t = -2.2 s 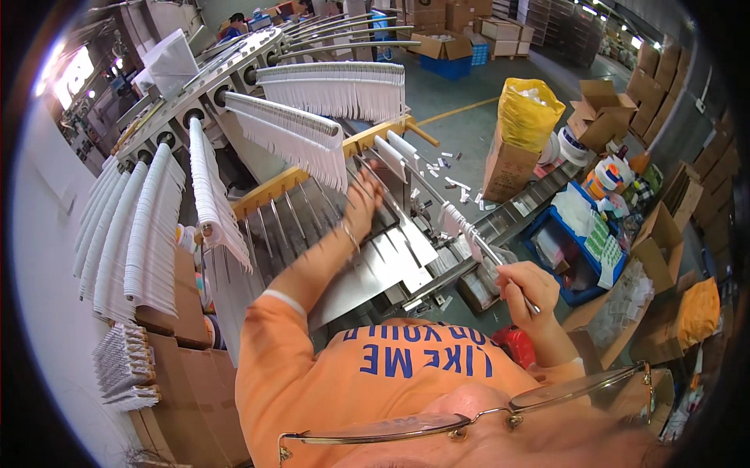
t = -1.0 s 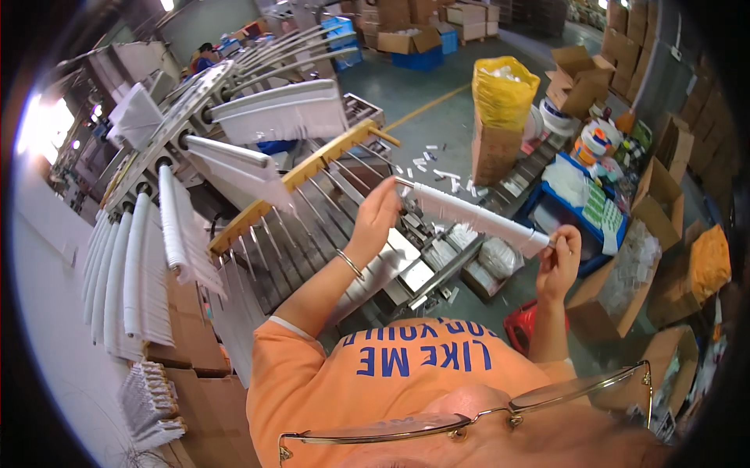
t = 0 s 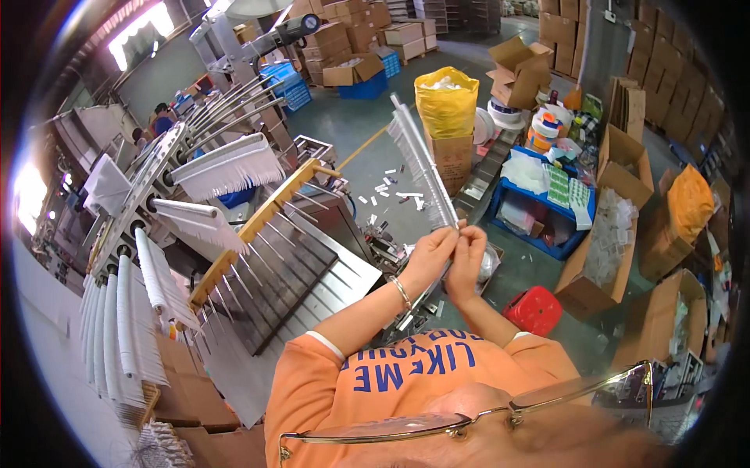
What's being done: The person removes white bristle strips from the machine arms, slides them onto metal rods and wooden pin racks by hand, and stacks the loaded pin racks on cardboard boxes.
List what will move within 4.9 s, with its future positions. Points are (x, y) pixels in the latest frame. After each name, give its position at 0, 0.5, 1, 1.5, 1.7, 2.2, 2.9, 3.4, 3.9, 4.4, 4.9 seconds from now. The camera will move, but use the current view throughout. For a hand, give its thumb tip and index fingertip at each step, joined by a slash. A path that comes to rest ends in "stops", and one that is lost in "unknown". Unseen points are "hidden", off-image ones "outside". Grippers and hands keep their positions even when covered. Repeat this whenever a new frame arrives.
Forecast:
long metal transfer rod: (429, 170) (436, 229) (426, 168) (378, 101) (347, 88) (259, 112) (250, 119) (286, 104) (307, 96) (408, 208) (291, 283)
bunch of white bristle strips: (420, 164) (431, 242) (426, 184) (377, 115) (347, 104) (251, 134) stops
left hand: (452, 239)/(458, 235) (354, 201)/(363, 199) (347, 175)/(355, 171) (302, 127)/(301, 108) (269, 119)/(265, 96) (376, 236)/(379, 219) (322, 317)/(321, 310) (322, 318)/(322, 311) (323, 316)/(323, 311) (317, 319)/(310, 305) (266, 315)/(263, 310)
right hand: (461, 239)/(464, 231) (518, 239)/(515, 232) (504, 147)/(498, 144) (460, 89)/(447, 92) (433, 67)/(416, 71) (307, 86)/(301, 91) (313, 74)/(309, 98) (347, 63)/(337, 86) (377, 57)/(366, 80) (470, 152)/(463, 171) (317, 254)/(320, 251)

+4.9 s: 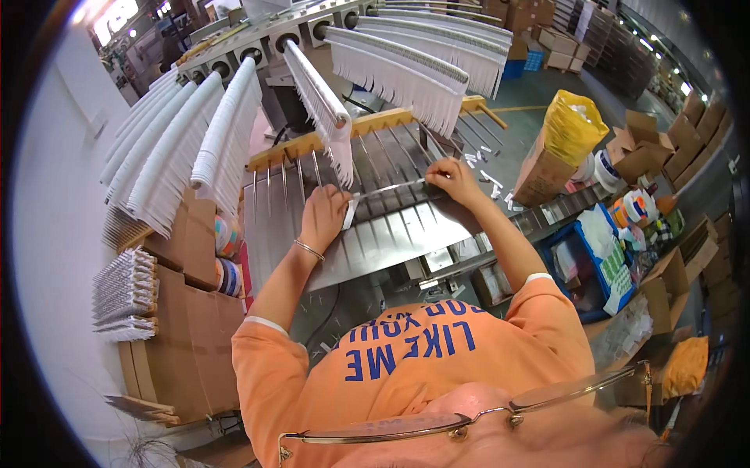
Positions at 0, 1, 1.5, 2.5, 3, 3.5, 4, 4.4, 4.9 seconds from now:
long metal transfer rod: (390, 188) hidden hidden hidden hidden hidden (370, 196) stops
empty wooden pin rack: (366, 124) (232, 264) (142, 392) (142, 404) stops
wooden pin rack with white strips: hidden (125, 328) (125, 328) (128, 341) (137, 355) (150, 377) (150, 368) (184, 322) (211, 291)
left hand: (347, 204)/(346, 197) (156, 286)/(158, 277) (236, 425)/(236, 419) (224, 409)/(226, 405) (222, 407)/(223, 403) (157, 398)/(148, 398) (112, 381)/(107, 375) (110, 301)/(109, 300) (126, 279)/(125, 279)
right hand: (430, 178)/(431, 177) (395, 218)/(390, 201) (181, 384)/(185, 378) (170, 331)/(170, 333) (173, 349)/(175, 352) (199, 365)/(191, 357) (221, 354)/(210, 341) (265, 325)/(253, 309) (313, 285)/(296, 270)

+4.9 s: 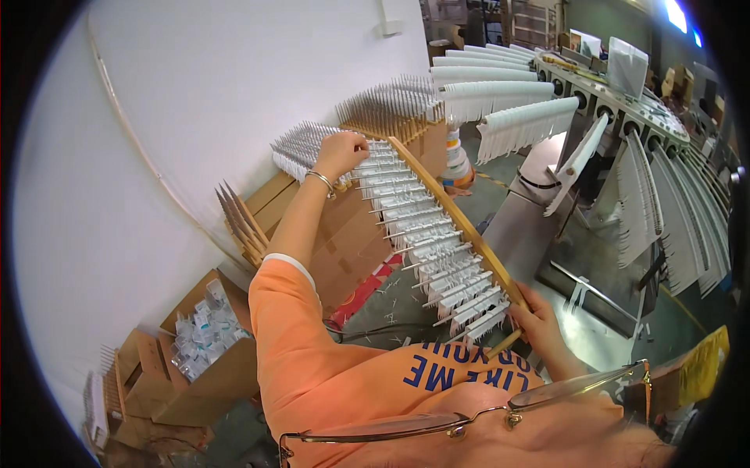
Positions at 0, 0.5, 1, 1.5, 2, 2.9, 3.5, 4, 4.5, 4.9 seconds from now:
wooden pin rack with white strips: (434, 234) (454, 235) (478, 230) (520, 255) (590, 273) (600, 265) (612, 267) (618, 241) (618, 253) (613, 255)
left hand: (364, 153)/(362, 151) (338, 148)/(337, 150) (357, 134)/(368, 137) (404, 182)/(411, 187) (474, 216)/(476, 222) (514, 215)/(518, 202) (540, 215)/(542, 206) (556, 212)/(560, 198) (544, 232)/(550, 224) (536, 239)/(541, 231)
right hand: (512, 309)/(508, 287) (533, 307)/(528, 286) (571, 311)/(564, 285) (622, 292)/(619, 291) (672, 309)/(670, 311) (682, 305)/(677, 302) (690, 301)/(685, 298) (695, 274)/(690, 272) (691, 292)/(686, 289) (687, 295)/(682, 292)

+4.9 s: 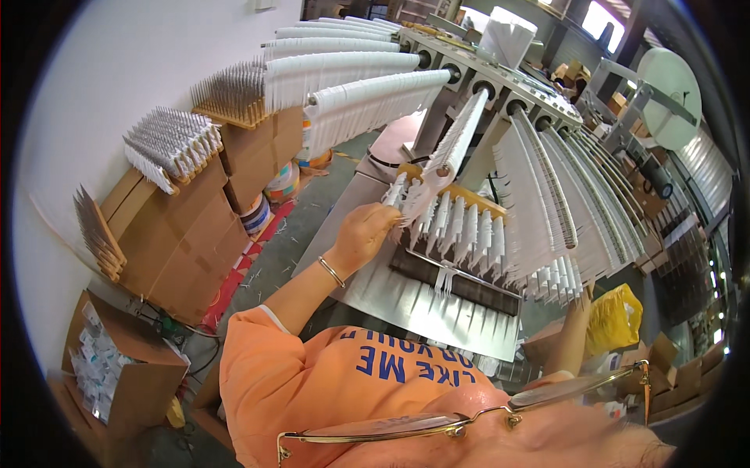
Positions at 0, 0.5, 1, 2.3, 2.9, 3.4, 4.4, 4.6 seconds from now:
long metal transfer rod: (463, 273) (463, 273) (457, 301) (427, 307) (408, 288) (394, 290) (374, 290) (372, 270)
left hand: (392, 224)/(397, 215) (379, 273)/(383, 257) (404, 276)/(414, 272) (370, 304)/(376, 307) (439, 179)/(435, 184) (408, 170)/(413, 179) (399, 177)/(411, 182) (401, 180)/(418, 185)
right hand: (576, 265)/(569, 262) (538, 303)/(537, 298) (504, 329)/(505, 321) (377, 373)/(379, 367) (368, 387)/(377, 377) (372, 330)/(380, 321) (347, 388)/(352, 374) (349, 343)/(356, 329)

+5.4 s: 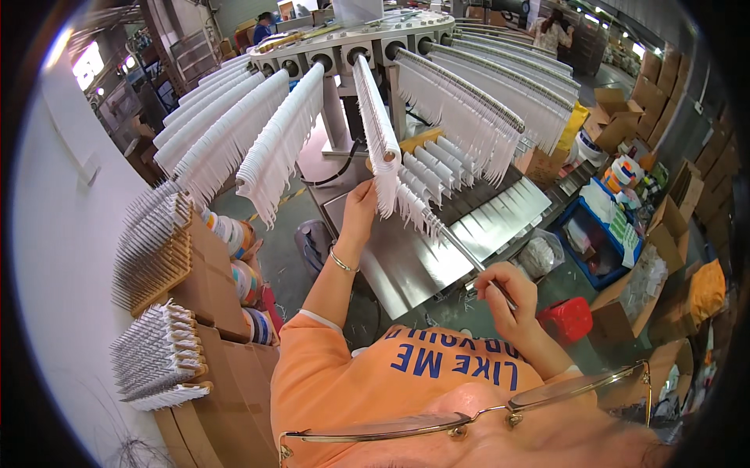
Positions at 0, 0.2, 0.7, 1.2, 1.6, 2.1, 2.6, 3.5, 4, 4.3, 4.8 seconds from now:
long metal transfer rod: (463, 249) (461, 249) (460, 239) (465, 247) (492, 255) (463, 228) (455, 226) (480, 251) (518, 274) (542, 274) (584, 167)
bunch of white bristle strips: (416, 207) (419, 213) (429, 221) (454, 244) (481, 250) (435, 210) (446, 223) (478, 252) (526, 280) (535, 280) (583, 163)
left hand: (377, 182)/(388, 184) (385, 184)/(394, 193) (389, 193)/(397, 205) (418, 228)/(425, 228) (394, 204)/(399, 196) (389, 180)/(396, 171) (395, 182)/(402, 175) (420, 210)/(427, 211) (457, 241)/(454, 252) (481, 281)/(471, 295) (582, 215)/(585, 222)
right hand: (489, 287)/(484, 280) (488, 287)/(483, 279) (513, 295)/(502, 287) (542, 307)/(529, 300) (556, 319)/(546, 313) (513, 279)/(499, 274) (509, 280)/(497, 276) (551, 309)/(536, 309) (588, 295)/(582, 293) (607, 243)/(600, 238) (578, 234)/(583, 227)

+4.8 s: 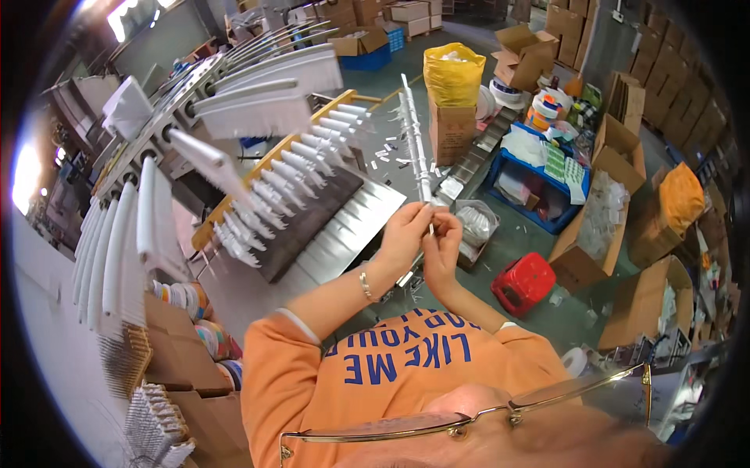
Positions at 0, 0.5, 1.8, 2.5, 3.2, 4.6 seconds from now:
long metal transfer rod: (416, 146) (480, 181) hidden (485, 179) (486, 178) (497, 183)
bunch of white bristle strips: (412, 143) (493, 185) (496, 195) (496, 190) (493, 187) (507, 193)
left hand: (430, 208)/(443, 212) (494, 176)/(500, 168) (496, 185)/(499, 178) (483, 158)/(487, 155) (477, 157)/(477, 153) (475, 172)/(466, 175)
right hand: (430, 234)/(436, 222) (531, 205)/(528, 199) unknown

